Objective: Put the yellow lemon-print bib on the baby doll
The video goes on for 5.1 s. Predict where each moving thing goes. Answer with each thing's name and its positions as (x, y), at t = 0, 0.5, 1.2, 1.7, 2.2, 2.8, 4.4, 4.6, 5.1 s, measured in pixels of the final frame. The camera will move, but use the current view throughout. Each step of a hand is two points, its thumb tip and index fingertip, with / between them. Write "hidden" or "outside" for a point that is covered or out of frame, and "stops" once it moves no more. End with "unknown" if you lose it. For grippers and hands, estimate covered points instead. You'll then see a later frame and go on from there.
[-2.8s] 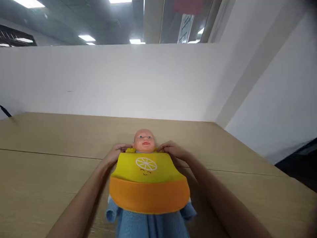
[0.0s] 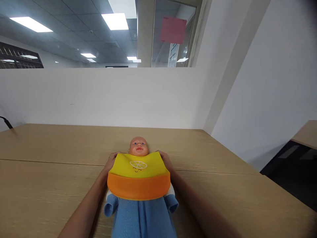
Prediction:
left hand: (124, 160)/(123, 160) (124, 162)/(126, 159) (117, 176)/(117, 166) (107, 194)/(113, 189) (109, 195)/(114, 191) (108, 202)/(107, 200) outside outside outside
right hand: (156, 160)/(157, 161) (156, 159)/(154, 156) (162, 156)/(162, 163) (175, 195)/(171, 188) (169, 197)/(166, 184) (169, 198)/(166, 184) (176, 190)/(169, 191) (175, 189)/(170, 192) (174, 191)/(170, 194)

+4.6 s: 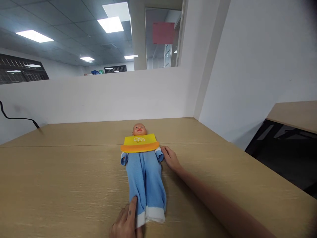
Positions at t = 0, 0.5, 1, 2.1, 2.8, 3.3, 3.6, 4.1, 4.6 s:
left hand: (130, 221)/(136, 194) (135, 217)/(139, 208) (138, 217)/(142, 203) (147, 219)/(146, 202) (145, 215)/(148, 204) (142, 218)/(148, 204) (145, 216)/(148, 203) (137, 219)/(141, 204) (138, 218)/(138, 209)

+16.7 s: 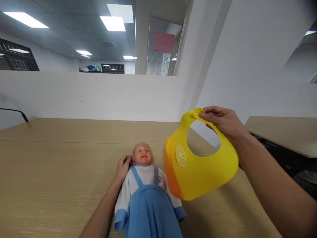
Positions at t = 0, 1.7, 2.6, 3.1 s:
yellow lemon-print bib: (197, 163) hidden (190, 172) (192, 172)
left hand: (131, 156)/(134, 158) (127, 161)/(122, 159) (126, 169)/(121, 161) (123, 178)/(119, 168)

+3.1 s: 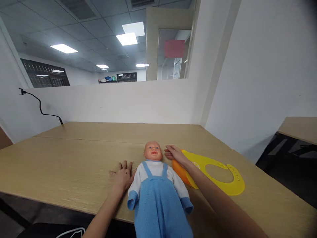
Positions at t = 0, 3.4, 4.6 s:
baby doll in blue overalls: (158, 189) (158, 187) (155, 157)
right hand: (167, 147)/(166, 148) (163, 141)/(153, 144) (157, 129)/(150, 133)

